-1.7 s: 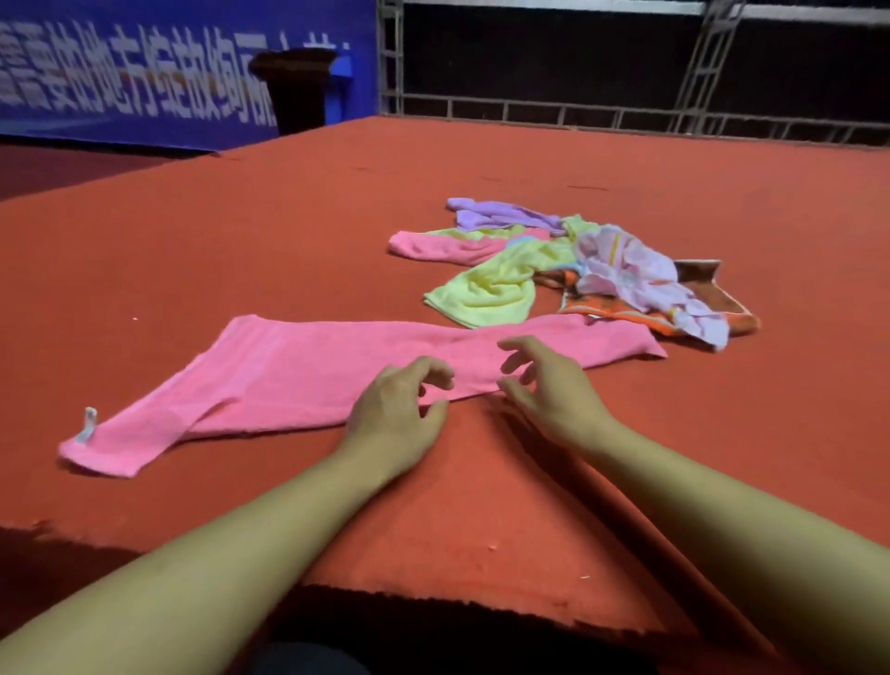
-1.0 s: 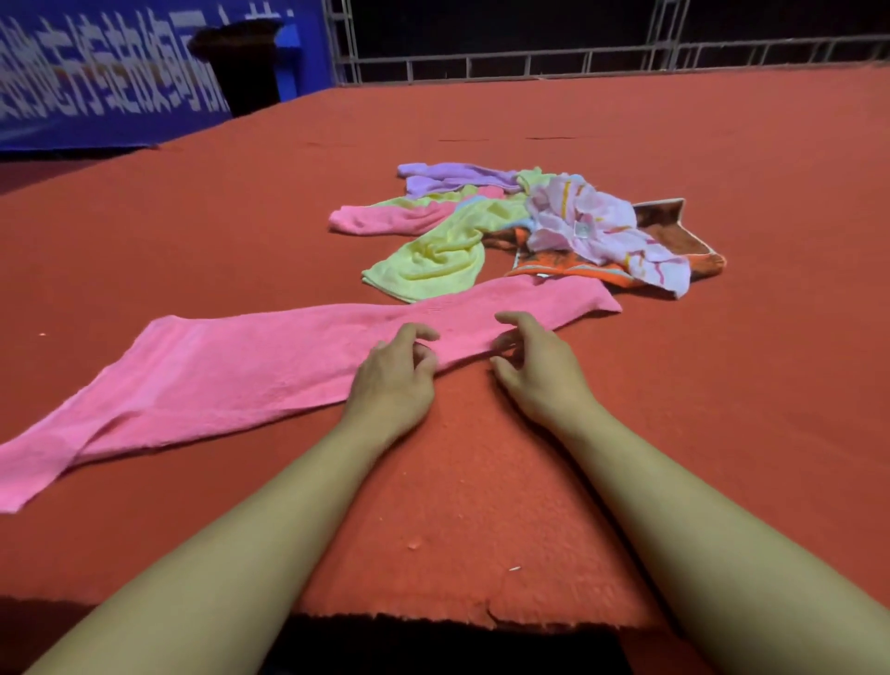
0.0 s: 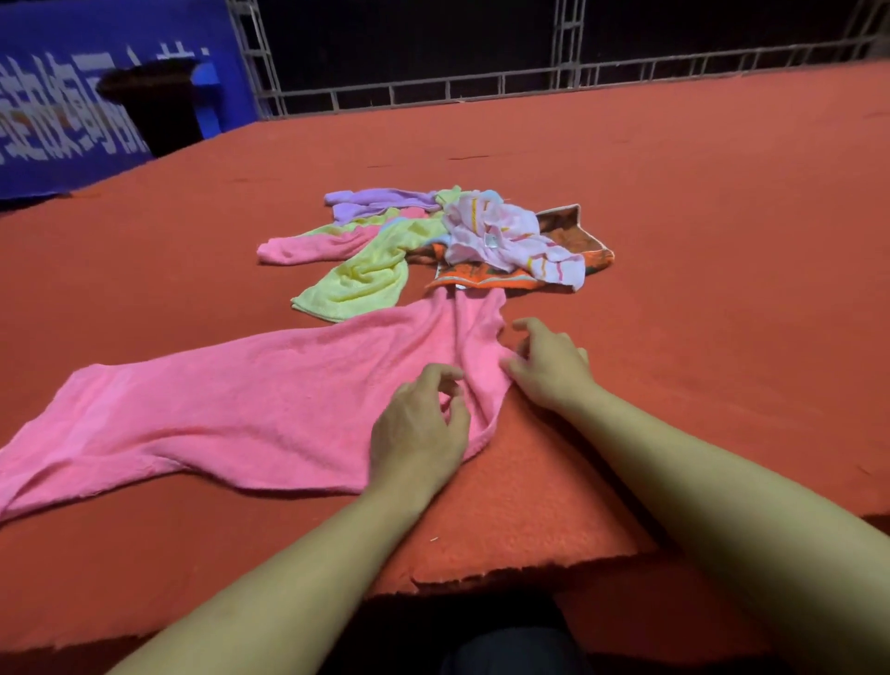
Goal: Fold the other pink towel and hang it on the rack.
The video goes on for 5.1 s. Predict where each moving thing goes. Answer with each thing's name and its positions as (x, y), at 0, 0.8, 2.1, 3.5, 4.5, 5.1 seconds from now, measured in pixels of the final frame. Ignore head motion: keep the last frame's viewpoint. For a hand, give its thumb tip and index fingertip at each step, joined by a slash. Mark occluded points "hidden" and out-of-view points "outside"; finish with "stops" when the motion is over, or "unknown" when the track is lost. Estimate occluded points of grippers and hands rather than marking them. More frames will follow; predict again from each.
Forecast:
large pink towel: (271, 411) (327, 351) (403, 406) (401, 432) (400, 394) (364, 398)
left hand: (459, 400)/(459, 379) (507, 298)/(509, 290) (502, 260)/(505, 242) (550, 343)/(568, 327) (58, 576)/(78, 541) outside
right hand: (502, 357)/(512, 324) (624, 388)/(627, 355) (640, 394)/(646, 352) (752, 401)/(755, 372) (336, 513)/(336, 486) (322, 483)/(310, 470)

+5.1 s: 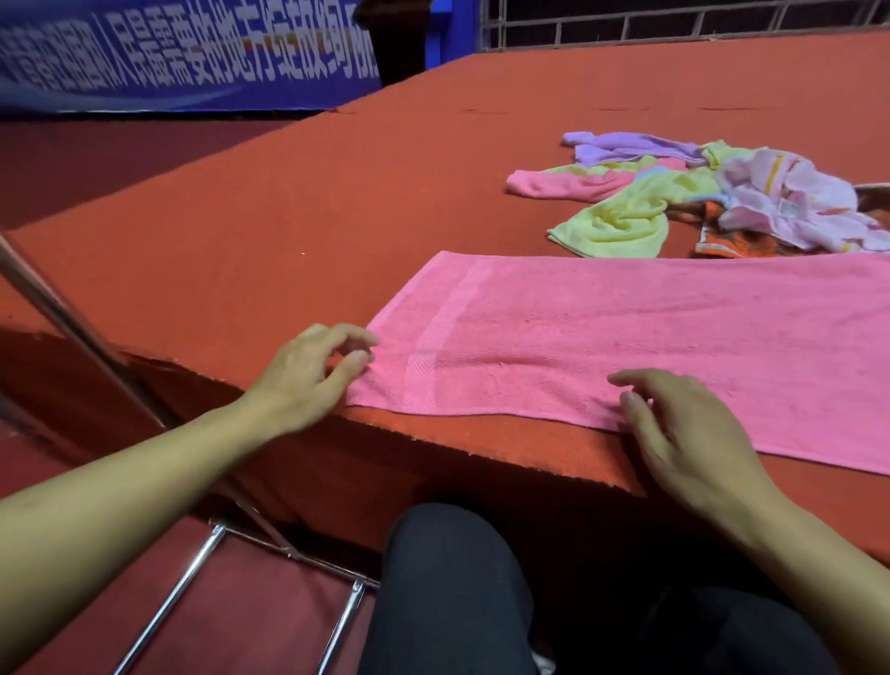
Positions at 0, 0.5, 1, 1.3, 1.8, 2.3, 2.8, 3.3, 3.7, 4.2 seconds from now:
large pink towel: (681, 334) (667, 324) (615, 368) (604, 367) (593, 370) (600, 352) (618, 340) (628, 371) (627, 375) (614, 379)
left hand: (362, 354)/(378, 343) (407, 275)/(416, 265) (444, 256)/(444, 242) (423, 232)/(428, 219) (432, 244)/(441, 227) (404, 243)/(410, 224) (343, 315)/(346, 297) (355, 369)/(363, 352) (366, 386)/(367, 361) (341, 384)/(346, 364)
right hand: (628, 395)/(608, 381) (530, 325)/(511, 311) (516, 253)/(511, 242) (504, 243)/(506, 223) (492, 252)/(492, 235) (495, 238)/(489, 211) (443, 315)/(426, 281) (460, 370)/(438, 343) (451, 408)/(438, 368) (428, 388)/(417, 367)

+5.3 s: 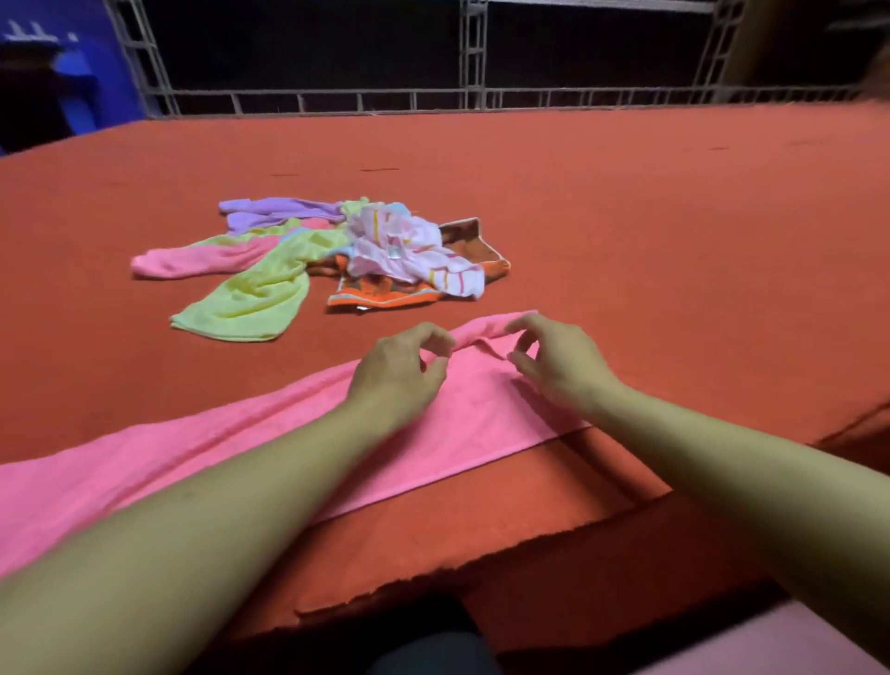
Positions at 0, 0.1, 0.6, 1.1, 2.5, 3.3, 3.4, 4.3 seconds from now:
large pink towel: (257, 425) (262, 418) (279, 408) (314, 415) (435, 446) (302, 446) (307, 449) (294, 465)
left hand: (439, 362)/(452, 350) (450, 357)/(464, 343) (494, 342)/(487, 307) (565, 403)/(565, 372) (573, 318)/(568, 305) (442, 423)/(449, 405) (377, 455)/(380, 437) (256, 508)/(267, 478)
right hand: (516, 353)/(506, 333) (501, 344)/(501, 323) (524, 302)/(511, 270) (620, 381)/(599, 345) (636, 394)/(648, 355) (509, 419)/(504, 397) (461, 438)/(453, 416) (385, 477)/(360, 451)

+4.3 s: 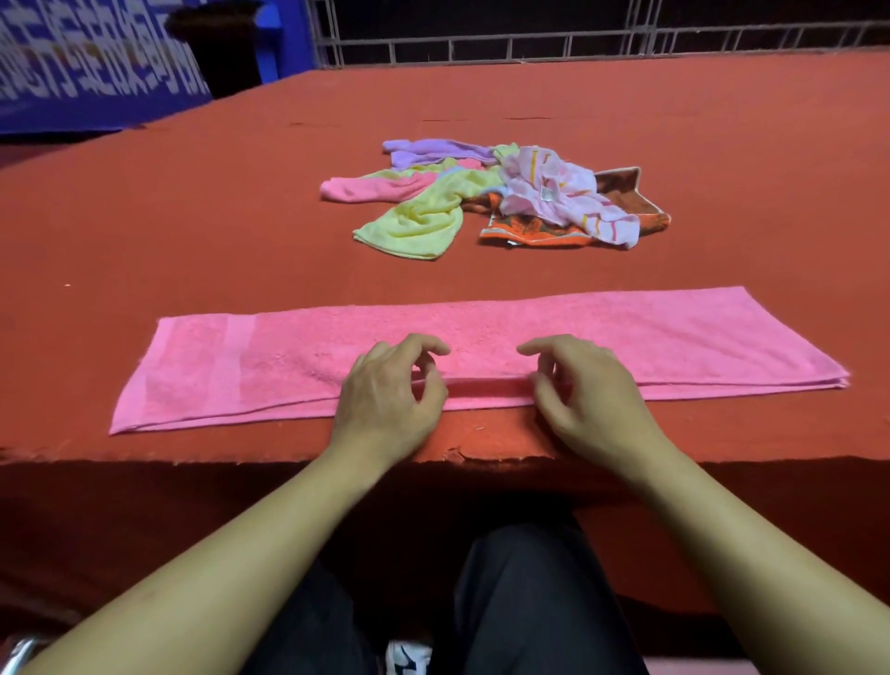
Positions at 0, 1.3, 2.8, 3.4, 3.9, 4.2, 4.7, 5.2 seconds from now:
large pink towel: (466, 348) (482, 350) (475, 343) (449, 356) (456, 353) (447, 338) stops
left hand: (434, 374)/(444, 353) (262, 414)/(280, 404) (348, 400)/(363, 384) (594, 370)/(597, 355) (622, 381)/(633, 367) (624, 336)/(634, 318) (619, 340)/(599, 302) (624, 296)/(606, 279)
right hand: (539, 375)/(521, 348) (367, 410)/(361, 394) (412, 396)/(394, 376) (665, 378)/(651, 351) (681, 381)/(660, 356) (669, 342)/(652, 321) (619, 324)/(621, 295) (698, 270)/(691, 267)

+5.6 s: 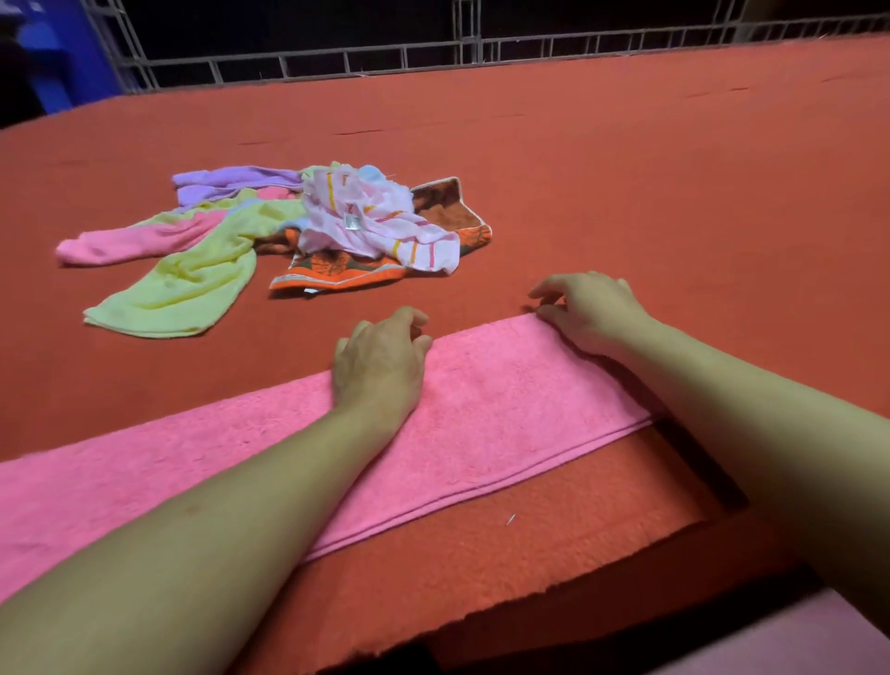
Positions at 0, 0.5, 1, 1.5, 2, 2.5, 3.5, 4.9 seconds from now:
large pink towel: (209, 445) (203, 435) (214, 496) (210, 514) (164, 520) (164, 520) (83, 528) (152, 519)
left hand: (423, 332)/(421, 315) (434, 328)/(435, 300) (486, 431)/(495, 396) (490, 447)/(497, 412) (259, 454)/(271, 423) outside outside outside
right hand: (541, 303)/(530, 292) (582, 293)/(560, 256) (662, 388)/(624, 344) (684, 392)/(635, 345) (326, 440)/(277, 409) outside outside (1, 578)/outside

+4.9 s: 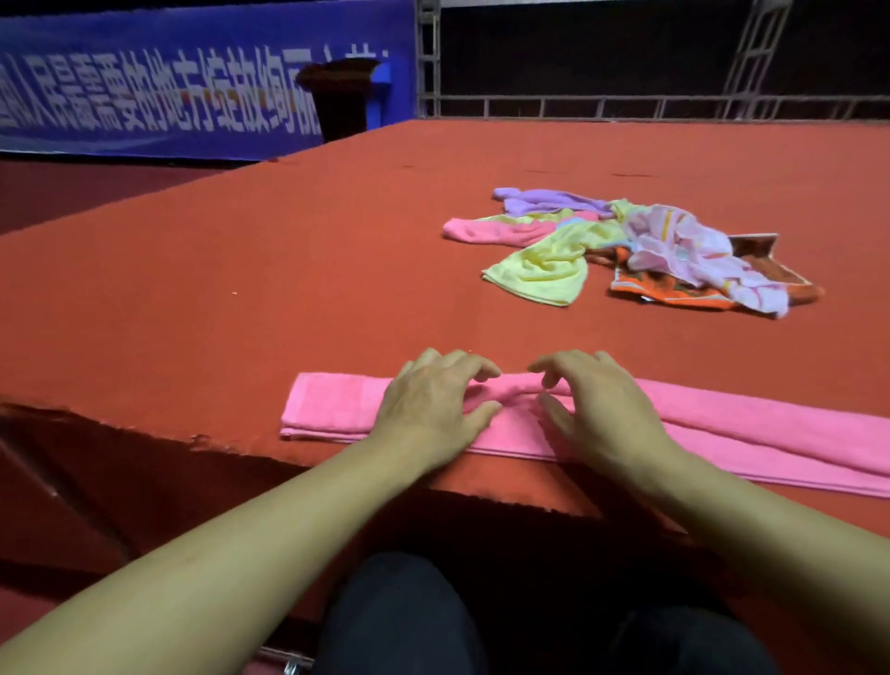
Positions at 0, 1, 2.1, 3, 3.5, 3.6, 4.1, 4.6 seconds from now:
large pink towel: (542, 415) (590, 427) (581, 425) (610, 427) (633, 428) (638, 428) (591, 423) (591, 423)
left hand: (499, 400)/(497, 369) (477, 432)/(487, 408) (739, 443)/(746, 417) (851, 458)/(867, 443) outside outside outside/(889, 419) (735, 414)/(717, 369)
right hand: (541, 403)/(530, 372) (647, 450)/(625, 414) (845, 461)/(823, 421) outside outside outside outside/(886, 404) (750, 411)/(728, 367)

